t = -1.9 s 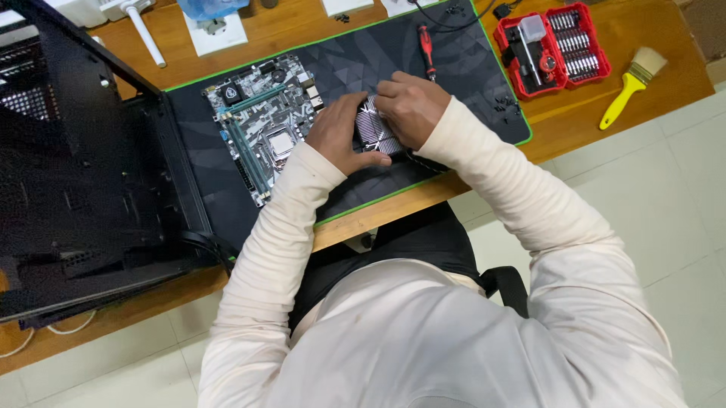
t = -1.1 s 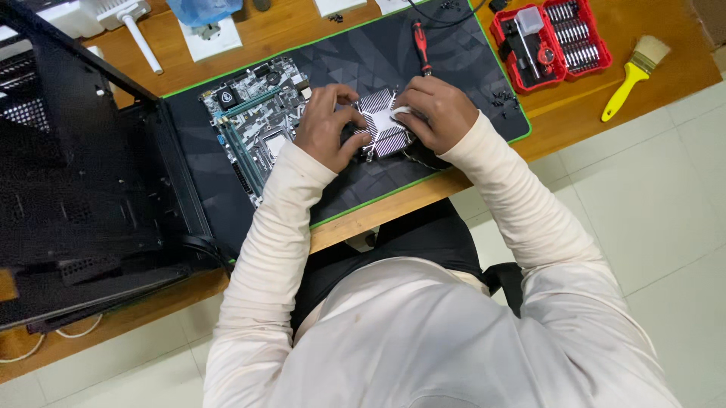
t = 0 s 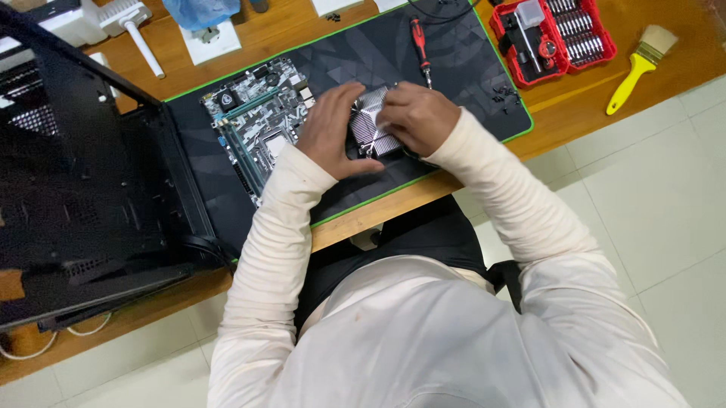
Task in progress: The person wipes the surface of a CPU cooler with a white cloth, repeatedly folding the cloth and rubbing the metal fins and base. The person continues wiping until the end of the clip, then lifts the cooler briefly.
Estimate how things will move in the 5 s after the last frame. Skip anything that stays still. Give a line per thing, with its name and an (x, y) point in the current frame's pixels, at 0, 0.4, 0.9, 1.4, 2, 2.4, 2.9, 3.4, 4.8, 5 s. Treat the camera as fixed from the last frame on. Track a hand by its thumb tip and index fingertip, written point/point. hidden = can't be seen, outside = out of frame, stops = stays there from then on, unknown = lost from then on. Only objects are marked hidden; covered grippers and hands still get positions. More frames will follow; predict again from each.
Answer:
white wiping cloth: (378, 129) (381, 125) (384, 119) (376, 136) (366, 157) (360, 171) (344, 178) (365, 191) (377, 128) (415, 81)
left hand: (387, 168)/(364, 89) (378, 161)/(360, 92) (370, 162)/(357, 96) (365, 163)/(348, 93) (352, 162)/(341, 82) (331, 113)/(332, 89) (329, 114)/(333, 89) (324, 114)/(332, 92) (382, 158)/(360, 90) (381, 161)/(365, 90)
right hand: (384, 118)/(384, 118) (381, 111)/(384, 119) (387, 121)/(386, 124) (358, 129)/(371, 137) (361, 130)/(360, 139) (367, 178)/(362, 178) (360, 176)/(350, 173) (362, 202)/(364, 198) (377, 124)/(386, 125) (408, 92)/(411, 89)

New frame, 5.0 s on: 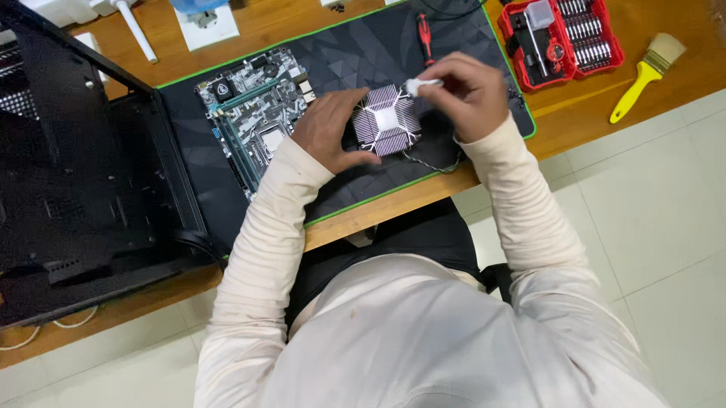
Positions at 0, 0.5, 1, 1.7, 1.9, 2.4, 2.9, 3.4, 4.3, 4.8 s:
white wiping cloth: (420, 85) (434, 112) (422, 104) (398, 116) (390, 119) (380, 123) hidden hidden (398, 97) (405, 102)
right hand: (412, 96)/(415, 93) (432, 114)/(435, 105) (420, 108)/(423, 99) (399, 113)/(398, 115) (394, 117)/(390, 117) (382, 125)/(382, 125) (382, 115)/(391, 124) (384, 119)/(392, 124) (392, 102)/(391, 98) (401, 112)/(413, 82)

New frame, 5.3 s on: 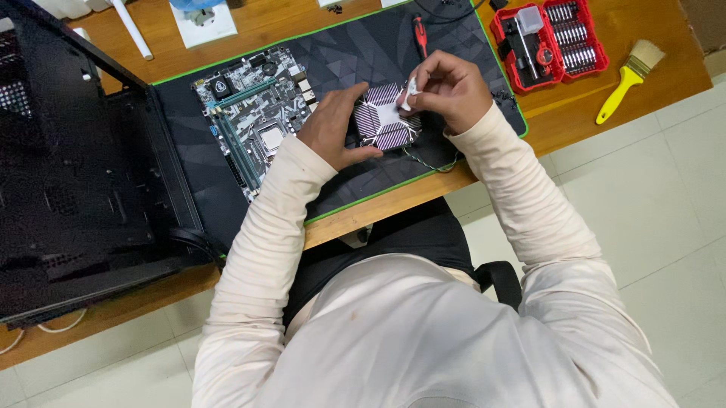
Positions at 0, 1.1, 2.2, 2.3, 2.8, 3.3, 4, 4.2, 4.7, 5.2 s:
white wiping cloth: (408, 95) (395, 103) (393, 108) (384, 108) (379, 109) (379, 110) (376, 112) (389, 108) hidden hidden
right hand: (405, 100)/(422, 87) (395, 102)/(394, 99) (393, 104)/(393, 103) (386, 107)/(389, 106) (388, 106)/(385, 109) (386, 102)/(388, 107) (378, 104)/(386, 109) (391, 105)/(394, 108) (383, 107)/(390, 108) (385, 109)/(391, 116)

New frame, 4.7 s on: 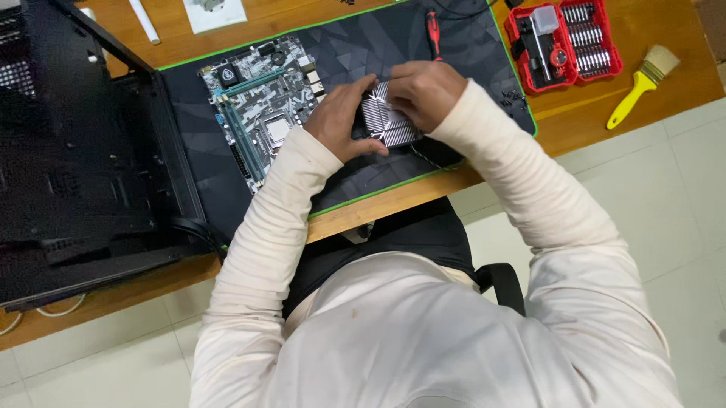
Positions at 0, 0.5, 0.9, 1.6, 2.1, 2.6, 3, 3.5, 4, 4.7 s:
right hand: (391, 102)/(398, 104) (393, 104)/(399, 111) (396, 113)/(401, 116) (392, 112)/(401, 117) (409, 111)/(411, 118) (410, 111)/(409, 119) (405, 105)/(415, 111) (407, 96)/(415, 103) (402, 96)/(408, 101) (399, 99)/(402, 106)

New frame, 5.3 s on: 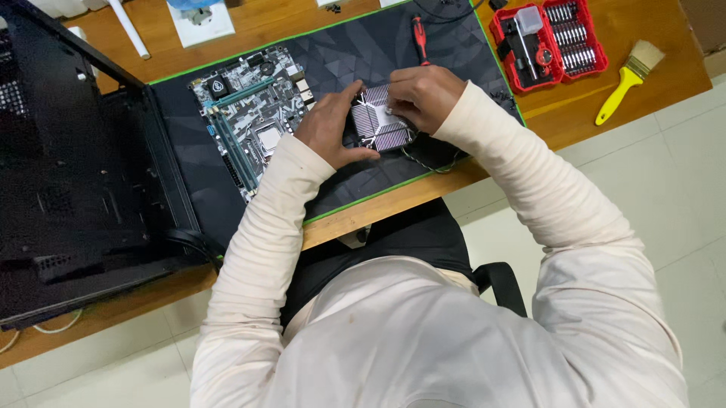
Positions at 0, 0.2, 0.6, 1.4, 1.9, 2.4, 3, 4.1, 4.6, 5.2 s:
white wiping cloth: (391, 111) hidden hidden hidden hidden hidden hidden (353, 95) (355, 90) (359, 88)
left hand: (377, 158)/(360, 83) (377, 158)/(360, 83) (378, 160)/(361, 85) (377, 159)/(361, 85) (378, 158)/(360, 82) (378, 158)/(360, 82) (377, 158)/(359, 83) (352, 100)/(350, 93) (356, 105)/(348, 84) (350, 100)/(352, 95)
right hand: (389, 104)/(397, 108) (384, 104)/(382, 109) (388, 102)/(396, 107) (387, 113)/(390, 123) (394, 118)/(387, 121) (386, 121)/(391, 124) (386, 101)/(386, 106) (354, 110)/(359, 98) (356, 97)/(365, 87) (363, 94)/(375, 87)

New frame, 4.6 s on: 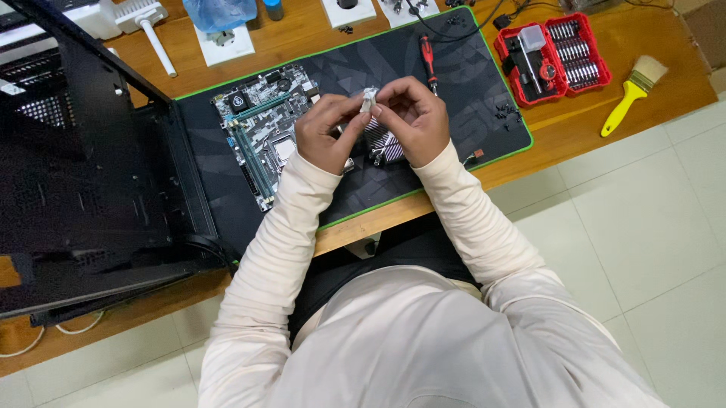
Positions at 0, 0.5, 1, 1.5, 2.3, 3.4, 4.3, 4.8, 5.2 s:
white wiping cloth: (369, 100) (373, 98) (367, 99) (368, 97) (367, 104) (369, 109) (373, 112) (376, 117) (371, 119)
left hand: (370, 114)/(363, 94) (364, 109)/(366, 104) (360, 108)/(359, 110) (366, 112)/(360, 106) (361, 110)/(357, 103) (367, 113)/(365, 92) (361, 116)/(358, 98) (363, 116)/(364, 106) (360, 117)/(364, 115)
right hand: (370, 106)/(378, 97) (376, 104)/(387, 97) (371, 103)/(375, 94) (371, 107)/(378, 104) (371, 109)/(374, 109) (368, 114)/(371, 89) (361, 139)/(371, 89) (379, 117)/(378, 102) (378, 117)/(376, 112)

